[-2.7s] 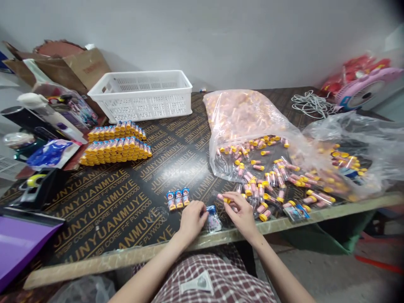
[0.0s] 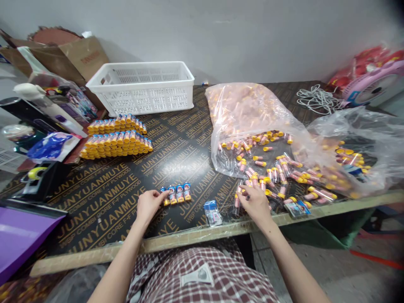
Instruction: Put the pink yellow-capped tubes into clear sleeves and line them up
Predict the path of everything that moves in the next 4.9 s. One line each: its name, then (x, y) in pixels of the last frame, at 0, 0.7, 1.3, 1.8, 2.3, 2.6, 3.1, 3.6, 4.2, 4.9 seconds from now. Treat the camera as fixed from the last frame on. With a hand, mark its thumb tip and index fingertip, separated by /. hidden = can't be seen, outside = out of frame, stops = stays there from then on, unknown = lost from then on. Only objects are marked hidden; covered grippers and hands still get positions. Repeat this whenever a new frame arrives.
pink tube with yellow cap: (241, 192) (236, 194) (226, 193) (228, 195) (229, 193) (222, 197) (210, 200) (214, 211) (215, 212) (159, 196)
clear sleeve with blue top: hidden hidden (209, 201) (213, 206) (210, 198) (200, 188) (202, 190) (213, 207) (214, 208) (158, 193)
left hand: (168, 190)/(161, 200) (208, 206)/(208, 209) (205, 199)/(202, 200) (208, 211)/(210, 210) (209, 196)/(206, 197) (195, 182)/(194, 186) (205, 190)/(202, 190) (215, 202)/(215, 208) (216, 206)/(215, 209) (165, 189)/(157, 194)
right hand: (239, 191)/(238, 187) (233, 198)/(230, 183) (233, 202)/(229, 194) (233, 202)/(228, 195) (236, 203)/(233, 195) (229, 209)/(225, 198) (219, 213)/(214, 202) (220, 221)/(217, 191) (220, 223)/(217, 192) (235, 189)/(239, 179)

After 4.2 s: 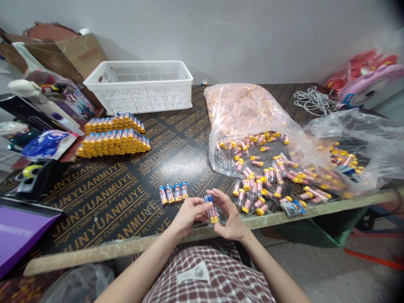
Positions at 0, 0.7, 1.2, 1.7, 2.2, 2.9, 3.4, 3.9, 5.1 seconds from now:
pink tube with yellow cap: (211, 210) (156, 194) stops
pink tube with yellow cap: hidden hidden hidden (231, 196) (215, 197) (211, 210) (210, 209) (164, 197) (149, 197)
clear sleeve with blue top: (210, 206) (155, 191) stops
clear sleeve with blue top: hidden hidden hidden (206, 200) (196, 189) (209, 205) (209, 205) (160, 194) (149, 194)
left hand: (213, 204)/(212, 208) (162, 187)/(155, 192) (205, 203)/(203, 201) (205, 195)/(200, 194) (192, 183)/(192, 188) (213, 205)/(212, 203) (214, 208)/(212, 206) (174, 192)/(166, 188) (206, 205)/(204, 207)
right hand: (217, 221)/(214, 191) (232, 188)/(236, 179) (233, 188)/(233, 181) (230, 197)/(230, 194) (223, 208)/(220, 201) (217, 217)/(213, 190) (217, 220)/(211, 192) (225, 198)/(229, 178) (228, 197)/(225, 195)

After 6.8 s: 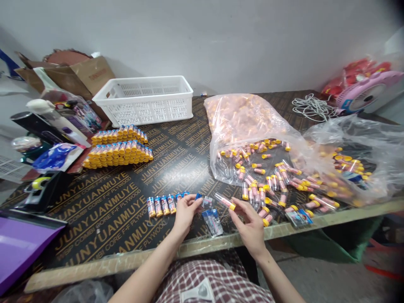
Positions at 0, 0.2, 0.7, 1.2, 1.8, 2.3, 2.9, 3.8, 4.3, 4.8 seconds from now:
pink tube with yellow cap: (225, 202) (222, 202) (214, 205) (208, 212) (215, 222) (214, 223) (151, 206) (144, 209) stops
pink tube with yellow cap: hidden hidden hidden hidden hidden hidden hidden hidden (229, 198) (218, 205)
clear sleeve with blue top: (204, 199) (201, 197) (199, 196) (198, 198) (213, 217) (213, 218) (151, 200) (144, 207) stops
clear sleeve with blue top: hidden hidden hidden hidden hidden hidden hidden hidden (208, 208) (196, 196)
left hand: (204, 199)/(201, 199) (198, 193)/(197, 197) (195, 192)/(194, 198) (203, 199)/(199, 195) (216, 215)/(216, 221) (216, 216)/(214, 221) (157, 197)/(152, 201) (208, 217)/(207, 215) (207, 206)/(201, 208) (192, 192)/(192, 197)
right hand: (233, 211)/(231, 201) (230, 214)/(228, 205) (224, 219)/(219, 209) (219, 220)/(211, 211) (221, 233)/(215, 203) (220, 233)/(217, 203) (238, 192)/(241, 184) (238, 193)/(240, 192) (233, 206)/(231, 195) (225, 218)/(222, 206)

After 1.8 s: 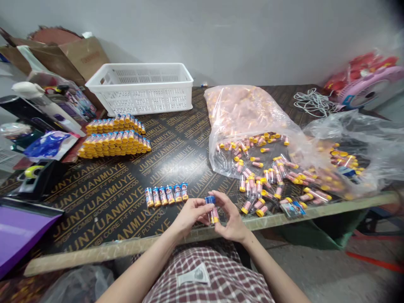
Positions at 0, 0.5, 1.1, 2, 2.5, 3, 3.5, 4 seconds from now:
pink tube with yellow cap: (213, 211) (212, 212) (149, 196) (142, 199) stops
pink tube with yellow cap: hidden hidden hidden hidden (228, 189) (216, 195) (209, 198) (205, 199)
clear sleeve with blue top: (211, 207) (211, 208) (149, 190) (142, 197) stops
clear sleeve with blue top: hidden hidden hidden hidden (206, 198) (195, 187) (193, 187) (195, 190)
left hand: (215, 205)/(214, 211) (214, 206)/(212, 211) (156, 187)/(151, 191) (206, 207)/(204, 206) (205, 197)/(199, 198) (191, 182)/(190, 188) stops
right hand: (218, 222)/(213, 193) (217, 222)/(215, 193) (236, 184)/(240, 176) (236, 185)/(237, 184) (231, 197)/(230, 187) (223, 208)/(220, 196) (216, 210)/(211, 199) (216, 212)/(208, 201)

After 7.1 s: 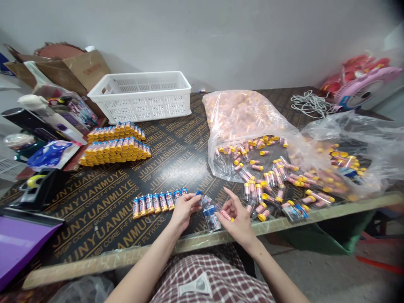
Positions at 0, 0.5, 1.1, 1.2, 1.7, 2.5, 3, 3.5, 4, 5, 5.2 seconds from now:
pink tube with yellow cap: (226, 215) (218, 214) (211, 210) (210, 210) (212, 216) (194, 198) (191, 198) stops
pink tube with yellow cap: hidden hidden hidden hidden hidden hidden hidden (239, 207) (227, 199) (212, 205) (208, 205)
clear sleeve with blue top: (204, 199) (204, 201) (204, 200) (207, 204) (211, 212) (194, 195) (191, 195) stops
clear sleeve with blue top: hidden hidden hidden hidden hidden hidden hidden hidden (208, 199) (200, 197) (203, 199)
left hand: (203, 197)/(201, 197) (201, 194)/(200, 201) (210, 203)/(208, 200) (211, 203)/(211, 207) (216, 210)/(216, 214) (202, 196)/(195, 203) (206, 206)/(201, 202) (208, 211)/(207, 214) (206, 201)/(201, 200) (194, 188)/(197, 198) (201, 192)/(201, 191)
right hand: (219, 212)/(225, 189) (214, 213)/(217, 190) (218, 218)/(216, 198) (218, 218)/(218, 194) (218, 227)/(215, 196) (217, 215)/(224, 186) (245, 204)/(251, 194) (237, 206)/(236, 191) (232, 207)/(229, 199) (221, 215)/(216, 205) (220, 215)/(212, 205)

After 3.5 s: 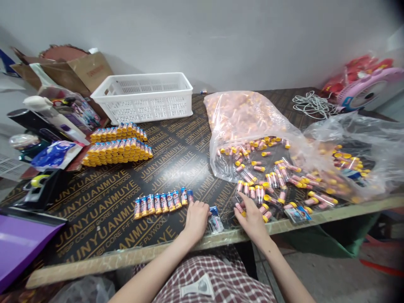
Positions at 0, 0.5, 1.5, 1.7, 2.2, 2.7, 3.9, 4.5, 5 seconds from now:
pink tube with yellow cap: (241, 208) (229, 200) (213, 206) (210, 206) (215, 218) (215, 217) (194, 197) (194, 197) hidden
pink tube with yellow cap: hidden hidden hidden hidden hidden hidden (235, 182) (235, 189) (225, 198)
clear sleeve with blue top: hidden (210, 200) (201, 198) (204, 200) (214, 214) (214, 213) (193, 194) (193, 194) hidden
left hand: (210, 212)/(208, 215) (207, 202)/(202, 200) (196, 189)/(199, 198) (202, 193)/(203, 192) (219, 211)/(218, 212) (219, 210)/(216, 213) (213, 214)/(209, 212) (210, 213)/(210, 215) (202, 191)/(199, 190)
right hand: (238, 207)/(237, 192) (234, 208)/(231, 200) (223, 216)/(218, 206) (221, 216)/(214, 206) (222, 229)/(216, 199) (221, 229)/(219, 198) (231, 184)/(235, 178) (233, 193)/(228, 182) (232, 210)/(228, 200)

